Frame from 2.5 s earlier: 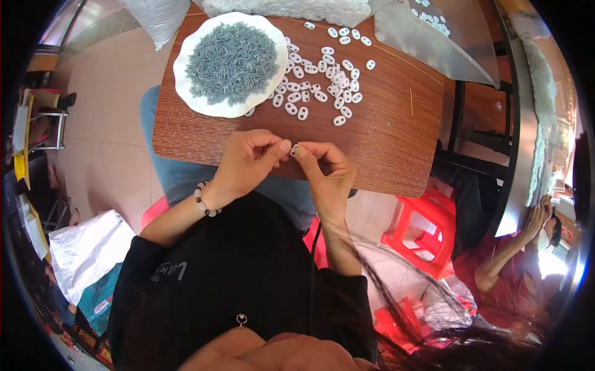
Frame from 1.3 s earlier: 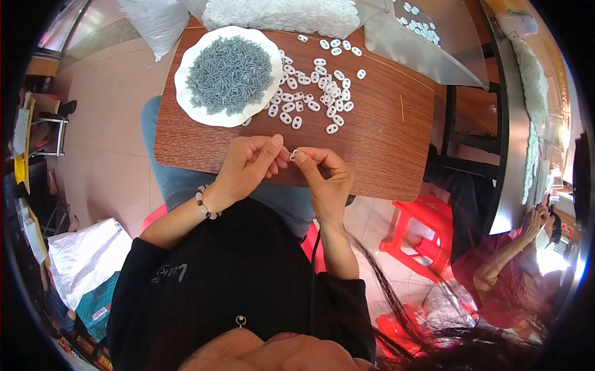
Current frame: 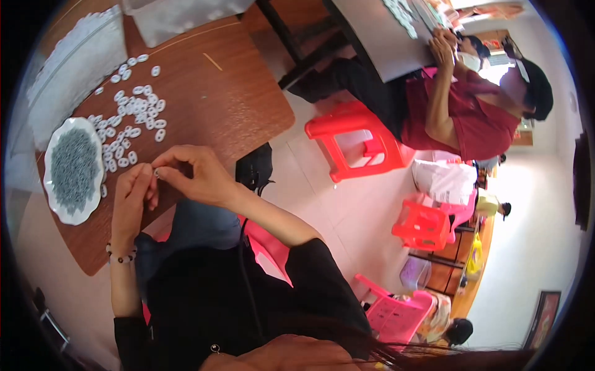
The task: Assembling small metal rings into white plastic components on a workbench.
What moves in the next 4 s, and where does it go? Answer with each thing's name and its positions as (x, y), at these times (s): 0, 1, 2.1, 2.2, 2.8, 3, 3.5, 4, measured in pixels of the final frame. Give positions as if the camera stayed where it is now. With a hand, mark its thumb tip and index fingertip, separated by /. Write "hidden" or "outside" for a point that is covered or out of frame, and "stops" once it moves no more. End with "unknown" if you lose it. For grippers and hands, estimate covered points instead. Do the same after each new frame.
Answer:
small white plastic insert: (156, 173) hidden (161, 155) (164, 154) (151, 168) (152, 168) (153, 173) (153, 174)
left hand: (147, 166)/(152, 189) (131, 163)/(137, 164) (135, 175)/(140, 176) (142, 172)/(147, 174) (142, 170)/(151, 175) (140, 170)/(150, 178) (144, 174)/(152, 183) (145, 175)/(151, 184)
right hand: (164, 169)/(158, 165) (150, 166)/(152, 161) (161, 158)/(160, 152) (168, 153)/(167, 148) (155, 167)/(153, 163) (156, 166)/(154, 162) (158, 170)/(156, 164) (158, 170)/(156, 165)

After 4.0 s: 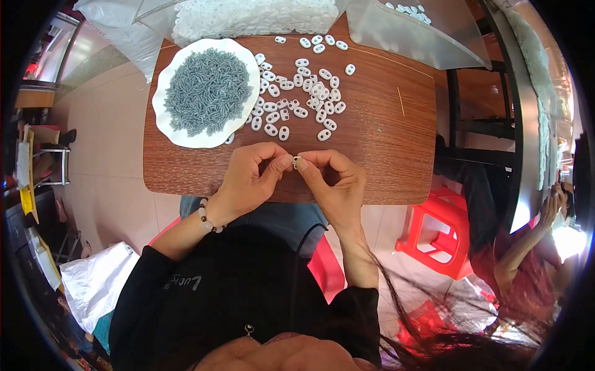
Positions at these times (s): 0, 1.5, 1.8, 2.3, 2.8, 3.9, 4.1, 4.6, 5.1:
small white plastic insert: (296, 162) (327, 157) (330, 162) (333, 163) (334, 165) (336, 163) (334, 159) (341, 162) (316, 179)
small metal spring: (292, 162) (318, 156) (321, 161) (324, 162) (327, 162) (327, 161) (327, 157) (334, 160) (308, 178)
white oval two-hole shell: hidden hidden hidden hidden hidden (312, 133) (311, 134) (301, 151) (290, 170)
left hand: (289, 159)/(286, 168) (200, 114)/(203, 100) (238, 126)/(238, 115) (313, 132)/(315, 119) (326, 125)/(328, 113) (315, 142)/(304, 129) (311, 142)/(314, 127) (312, 157)/(318, 142) (282, 167)/(297, 163)
right hand: (303, 164)/(303, 158) (329, 161)/(330, 155) (333, 165)/(333, 159) (337, 165)/(337, 159) (338, 165)/(339, 160) (340, 163)/(340, 157) (338, 160)/(339, 154) (344, 164)/(344, 160) (320, 178)/(321, 173)

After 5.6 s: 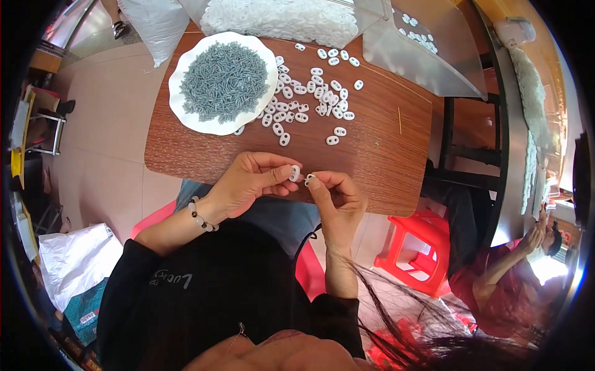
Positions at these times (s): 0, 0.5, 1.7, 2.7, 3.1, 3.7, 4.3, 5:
white oval two-hole shell: hidden hidden (298, 200) (336, 167) (353, 152) hidden hidden hidden
right hand: (315, 182)/(315, 177) (314, 181)/(315, 177) (294, 213)/(293, 177) (297, 223)/(299, 204) (360, 149)/(357, 138) (446, 47)/(453, 51) (326, 115)/(325, 105) (327, 107)/(327, 102)

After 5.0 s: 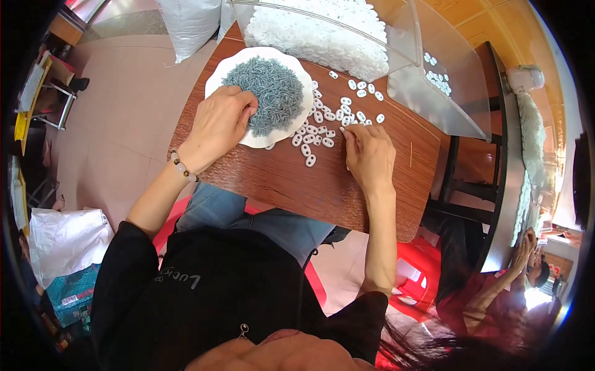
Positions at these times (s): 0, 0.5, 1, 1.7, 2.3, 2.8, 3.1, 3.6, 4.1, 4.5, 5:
small white plastic insert: (342, 130) (352, 147) hidden hidden hidden (349, 163) (345, 178) (359, 176) (362, 178) (351, 183) (340, 199)
left hand: (249, 111)/(251, 103) (287, 120)/(294, 118) (290, 109)/(295, 103) (282, 112)/(283, 101) (263, 97)/(267, 90) (253, 136)/(252, 128) (260, 131)/(257, 126) (265, 127)/(265, 118) (264, 111)/(258, 112) (312, 180)/(312, 183) (323, 188)/(323, 191)
right hand: (350, 135)/(350, 131) (352, 150)/(353, 148) (315, 139)/(312, 133) (289, 124)/(292, 118) (308, 108)/(305, 105) (353, 164)/(351, 157) (347, 179)/(346, 170) (356, 178)/(357, 172) (365, 180)/(365, 177) (352, 185)/(347, 177) (340, 201)/(339, 192)

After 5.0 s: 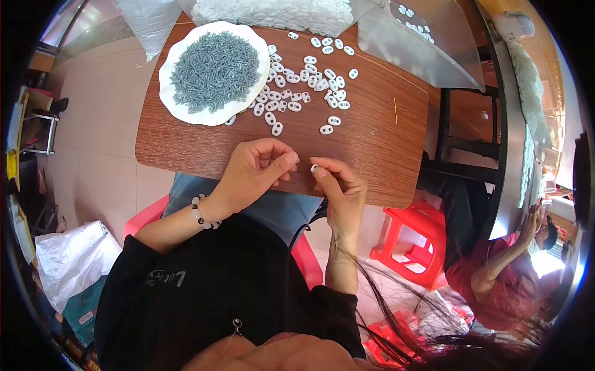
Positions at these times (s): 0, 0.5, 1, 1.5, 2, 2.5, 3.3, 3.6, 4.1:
small white plastic insert: (314, 168) (306, 163) (303, 162) (292, 164) (289, 165) (286, 164) (298, 162) (312, 166) (316, 166)
small metal spring: hidden hidden hidden (285, 164) (283, 165) (286, 163) (291, 161) (305, 164) (308, 164)
left hand: (293, 158)/(295, 162) (295, 160)/(301, 161) (289, 159)/(297, 161) (280, 161)/(282, 166) (280, 164)/(280, 168) (280, 164)/(279, 168) (270, 134)/(276, 131) (281, 108)/(289, 92) (291, 110)/(294, 101)
right hand: (316, 170)/(315, 160) (308, 167)/(311, 160) (304, 168)/(304, 159) (296, 168)/(296, 158) (293, 169)/(292, 161) (290, 169)/(289, 162) (300, 164)/(299, 158) (316, 168)/(314, 162) (319, 169)/(319, 163)

